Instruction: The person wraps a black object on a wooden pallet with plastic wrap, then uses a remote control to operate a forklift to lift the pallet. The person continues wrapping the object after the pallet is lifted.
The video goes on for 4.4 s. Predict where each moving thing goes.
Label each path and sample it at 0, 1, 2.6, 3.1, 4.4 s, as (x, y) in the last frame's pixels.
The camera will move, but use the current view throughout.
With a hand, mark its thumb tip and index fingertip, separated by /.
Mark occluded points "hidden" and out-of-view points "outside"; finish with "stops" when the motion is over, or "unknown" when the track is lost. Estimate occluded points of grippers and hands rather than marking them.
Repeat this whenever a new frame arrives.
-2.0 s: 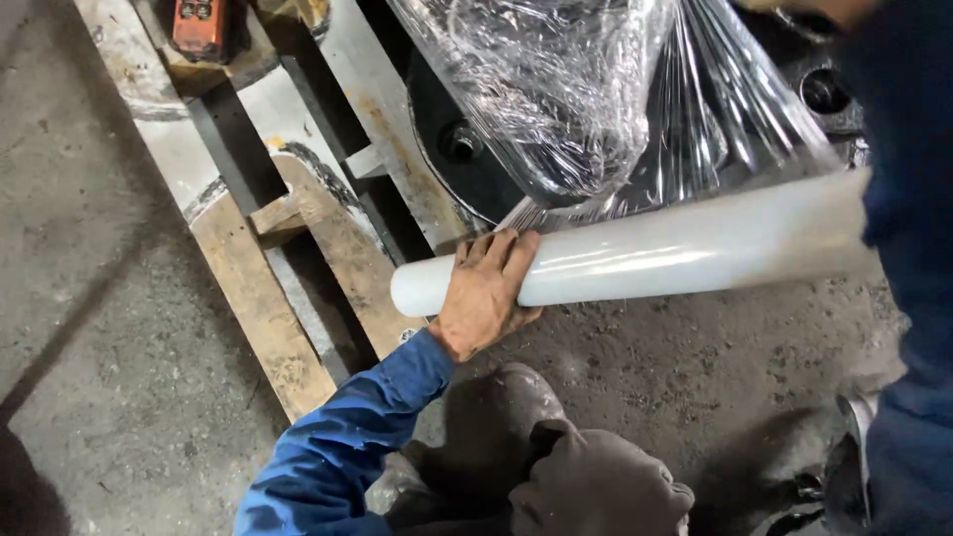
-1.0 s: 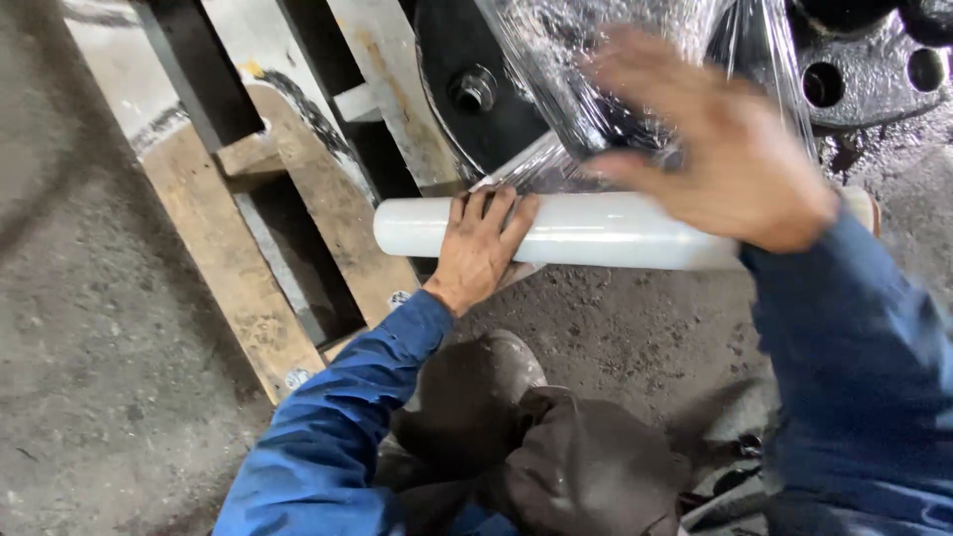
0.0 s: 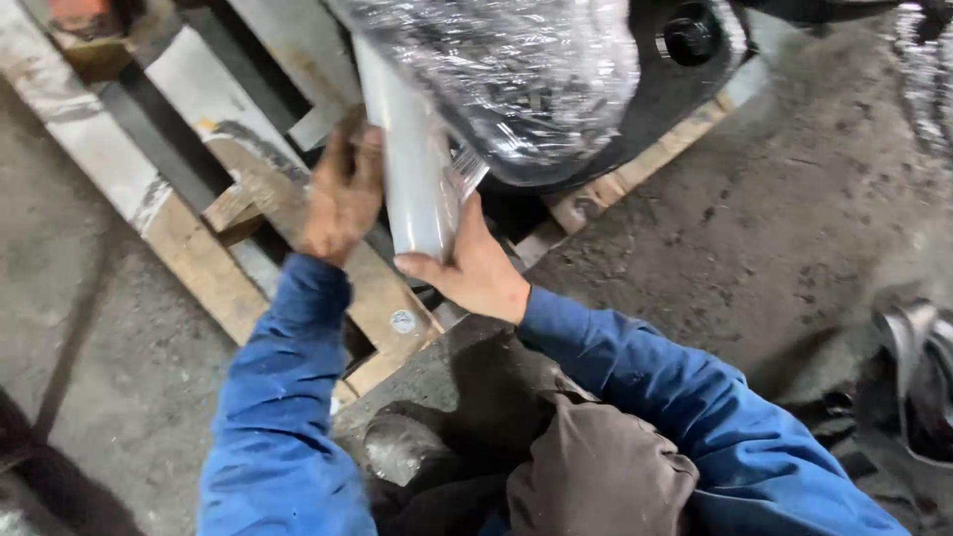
roll of clear plastic wrap: (410, 141) (286, 34) (309, 12) stops
orange remote control: (85, 15) hidden hidden outside outside
left hand: (380, 139)/(359, 109) (296, 82)/(254, 60) unknown
right hand: (406, 262)/(463, 168) (423, 244)/(411, 204) (335, 251)/(314, 213) (231, 331)/(220, 302) outside

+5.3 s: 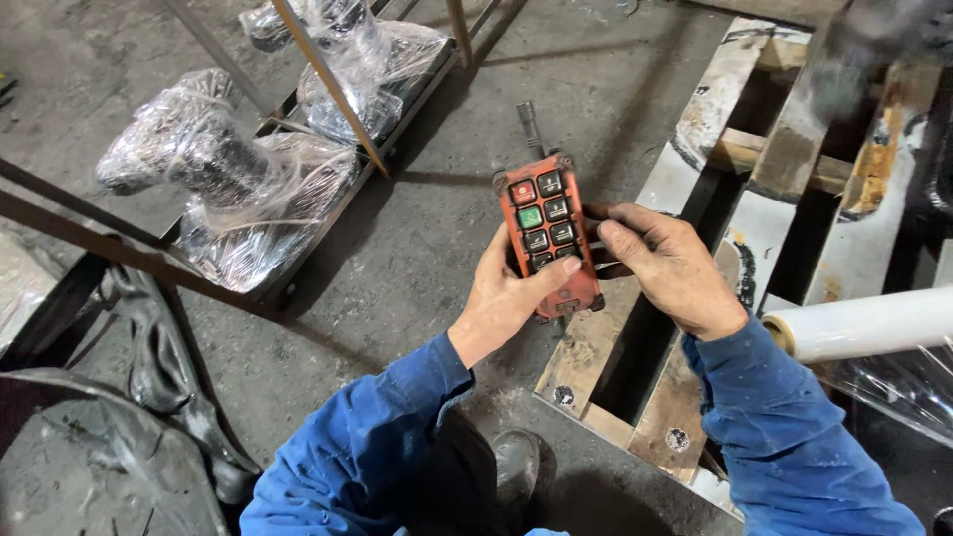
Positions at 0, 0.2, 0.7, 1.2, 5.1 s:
orange remote control: (548, 235) (543, 239) (525, 251) (577, 278) (460, 425)
left hand: (569, 265)/(552, 215) (564, 267)/(545, 219) (544, 275)/(530, 244) (590, 317)/(582, 282) (466, 455)/(472, 417)
right hand: (608, 229)/(591, 215) (614, 225)/(598, 205) (737, 175)/(752, 124) (748, 315)/(794, 271) outside

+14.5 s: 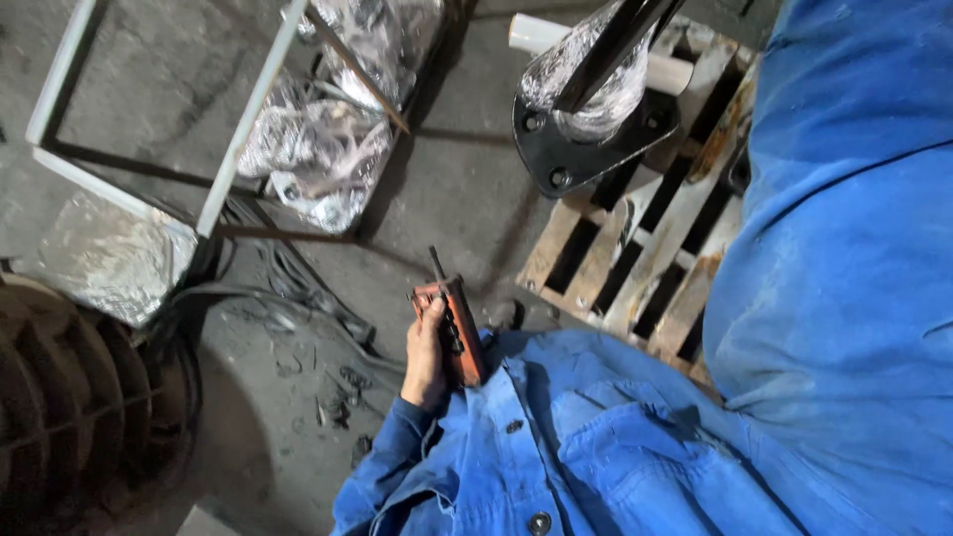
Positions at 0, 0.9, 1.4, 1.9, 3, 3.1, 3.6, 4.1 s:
orange remote control: (451, 331) (461, 288) (580, 299) (598, 323) (612, 304) (615, 303) (637, 275) (616, 246)
left hand: (438, 304)/(457, 310) (464, 257)/(471, 270) (602, 275)/(595, 287) (624, 302)/(614, 311) (641, 281)/(630, 290) (643, 279)/(633, 288) (663, 248)/(656, 258) (636, 215)/(633, 228)

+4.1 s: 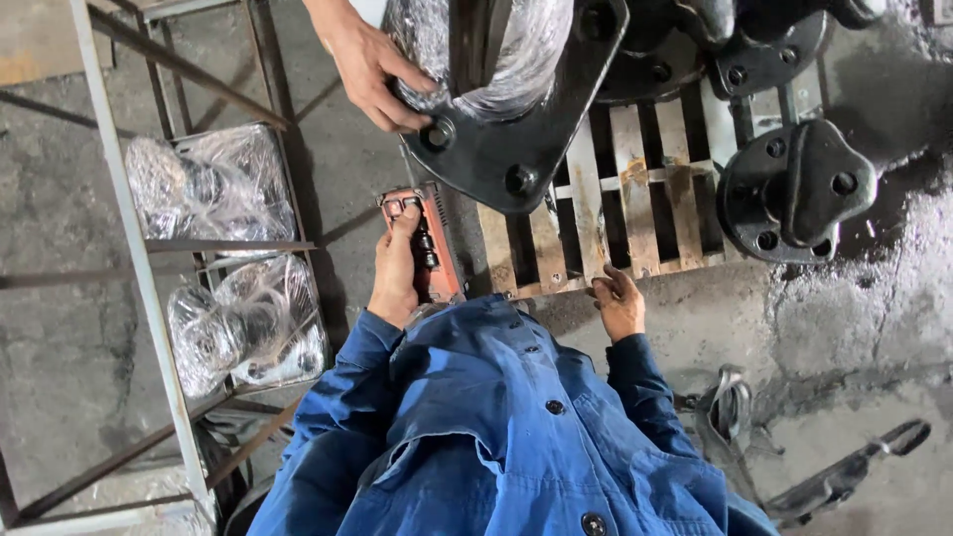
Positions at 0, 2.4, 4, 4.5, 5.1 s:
roll of clear plastic wrap: (372, 9) (616, 91) (661, 20) outside outside
right hand: (599, 284)/(605, 268) (656, 131)/(717, 107) unknown

